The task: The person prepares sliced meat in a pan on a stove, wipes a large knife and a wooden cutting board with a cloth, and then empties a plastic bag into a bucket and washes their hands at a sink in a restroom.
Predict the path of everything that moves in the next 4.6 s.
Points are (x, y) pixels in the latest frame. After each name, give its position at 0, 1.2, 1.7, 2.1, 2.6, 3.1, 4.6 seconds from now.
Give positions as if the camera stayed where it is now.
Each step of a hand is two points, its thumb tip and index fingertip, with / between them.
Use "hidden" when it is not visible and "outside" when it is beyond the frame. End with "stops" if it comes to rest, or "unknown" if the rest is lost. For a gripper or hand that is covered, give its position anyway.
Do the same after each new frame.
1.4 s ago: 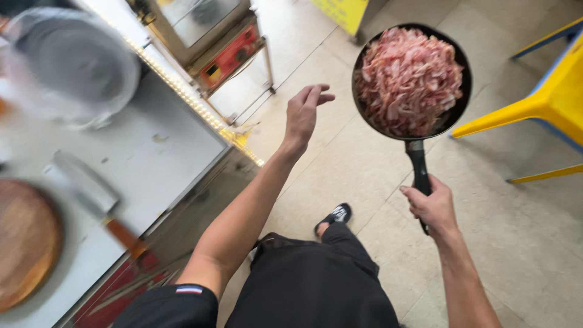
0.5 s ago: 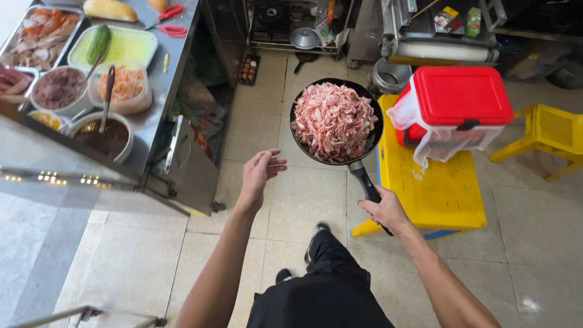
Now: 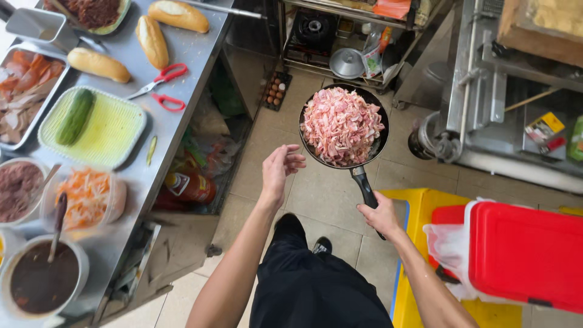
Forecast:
black frying pan: (344, 128) (321, 32) (316, 17) stops
pile of sliced raw meat: (342, 126) (320, 32) (316, 15) stops
clear plastic sauce bottle: hidden (360, 28) (360, 28) (360, 28) (368, 32) (360, 26) (312, 58)
red bottle cap: hidden hidden (365, 17) (365, 17) (370, 17) (355, 13) (301, 36)
left hand: (282, 147)/(296, 148) (306, 64)/(307, 64) (303, 53)/(306, 51) (308, 54)/(314, 54) (324, 55)/(328, 57) (319, 51)/(322, 51) (307, 46)/(307, 46)
right hand: (359, 206)/(364, 204) (325, 67)/(326, 66) (313, 48)/(314, 47) (313, 43)/(313, 47) (370, 29)/(387, 27) (360, 30)/(370, 22) (313, 74)/(316, 65)

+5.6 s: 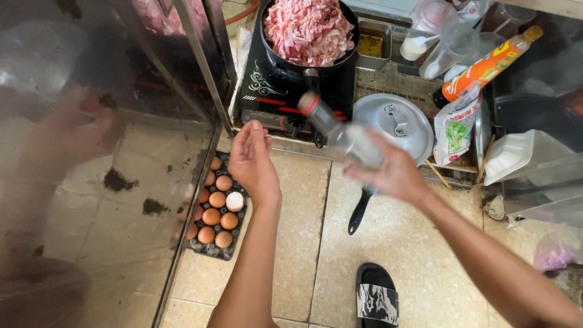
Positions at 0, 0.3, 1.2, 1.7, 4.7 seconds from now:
clear plastic sauce bottle: (351, 141) (367, 30) outside outside (378, 5)
left hand: (258, 126)/(256, 121) (268, 126)/(275, 124) (282, 127)/(289, 128) (282, 127)/(290, 129) (305, 131)/(303, 128)
right hand: (347, 173)/(361, 126) (379, 67)/(394, 16) outside outside (416, 8)/outside

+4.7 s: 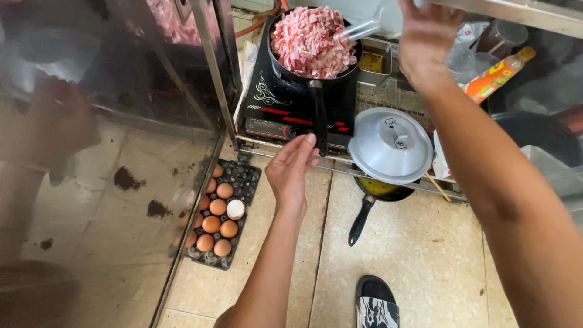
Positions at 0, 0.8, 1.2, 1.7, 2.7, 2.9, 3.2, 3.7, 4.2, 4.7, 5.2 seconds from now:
black frying pan: (313, 46) (313, 46) (313, 46) (313, 46) (313, 46) (313, 46) (313, 46) (320, 47) (329, 119) (307, 227) (305, 215)
pile of sliced raw meat: (312, 42) (312, 42) (312, 42) (312, 42) (312, 42) (312, 42) (312, 42) (320, 45) (327, 118) (307, 228) (312, 217)
clear plastic sauce bottle: (383, 22) (362, 196) (352, 205) (406, 236) (454, 270) stops
red bottle cap: hidden (329, 144) (318, 147) (376, 170) (417, 221) (417, 222) stops
left hand: (311, 139)/(308, 136) (331, 146)/(326, 133) (324, 145)/(324, 135) (377, 175)/(380, 162) (333, 143)/(333, 136) (320, 143)/(320, 135) (281, 141)/(280, 131) (259, 138)/(263, 134) (234, 148)/(236, 139) (220, 161)/(226, 153) (294, 222)/(290, 211)
right hand: (416, 27)/outside (365, 223)/(370, 176) (350, 231)/(356, 189) (413, 257)/(393, 213) (436, 265)/(452, 240) (406, 209)/(413, 196) (340, 123)/(334, 128) (308, 112)/(315, 117) (359, 218)/(362, 214) (354, 313)/(357, 306) (334, 286)/(342, 284)

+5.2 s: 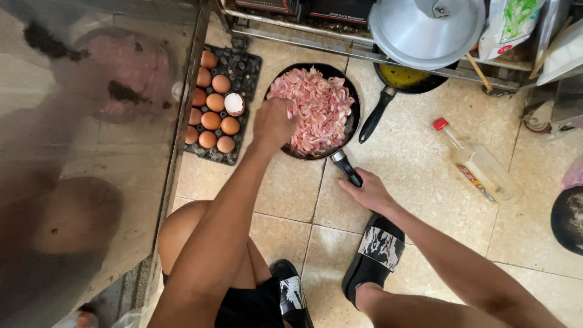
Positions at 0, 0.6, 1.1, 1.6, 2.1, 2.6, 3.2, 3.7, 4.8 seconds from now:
left hand: (297, 117)/(292, 105) (306, 126)/(302, 109) (301, 132)/(300, 117) (312, 107)/(321, 96) (314, 126)/(315, 120) (314, 151)/(318, 142) (297, 120)/(299, 106) (282, 129)/(283, 115) (276, 141)/(271, 135)
right hand: (340, 183)/(349, 181) (319, 105)/(312, 92) (328, 92)/(316, 87) (346, 119)/(330, 115) (340, 131)/(330, 122) (337, 146)/(328, 143) (340, 88)/(330, 86) (338, 92)/(329, 86) (309, 93)/(307, 94)

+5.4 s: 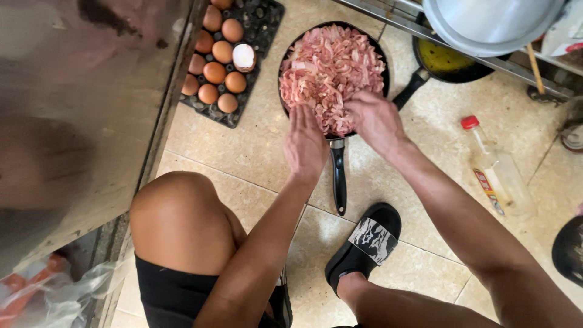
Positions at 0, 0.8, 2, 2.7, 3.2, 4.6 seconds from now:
black frying pan: (333, 80) (333, 80) (333, 80) (333, 80) (331, 82) outside
pile of sliced raw meat: (332, 77) (331, 78) (334, 77) (341, 87) (332, 82) outside
left hand: (314, 123)/(303, 100) (334, 116)/(338, 109) (338, 140)/(351, 116) (331, 72)/(339, 51) outside outside
right hand: (351, 112)/(343, 110) (382, 81)/(375, 72) (384, 122)/(356, 124) (370, 92)/(373, 80) (338, 184)/(349, 177) outside

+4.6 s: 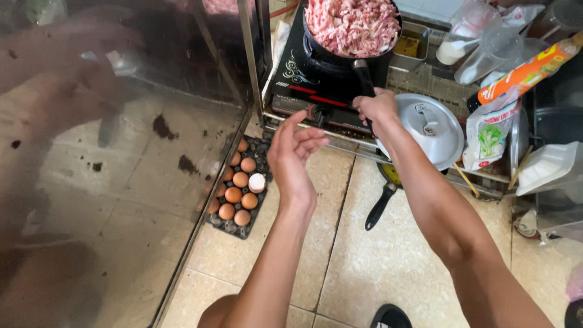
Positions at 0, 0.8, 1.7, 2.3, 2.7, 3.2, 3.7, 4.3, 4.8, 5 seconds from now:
black frying pan: (352, 27) (344, 26) (344, 26) (344, 26) (344, 35) (344, 42) stops
aluminium pot lid: (424, 131) (415, 127) (353, 9) (346, 16) (345, 20) (343, 28) stops
left hand: (288, 122)/(305, 112) (328, 124)/(341, 122) (307, 114)/(317, 113) (306, 120)/(315, 118) (314, 121)/(321, 120) (324, 122)/(334, 124) (301, 118)/(309, 116) (278, 118)/(288, 117) (262, 118)/(270, 105) (269, 111)/(266, 91)
right hand: (355, 103)/(359, 102) (412, 116)/(432, 113) outside (361, 37)/(385, 19) (357, 87)/(359, 79) (379, 84)/(381, 76) (317, 117)/(327, 120) (321, 123)/(320, 114) (298, 139)/(316, 130) (301, 130)/(311, 111)

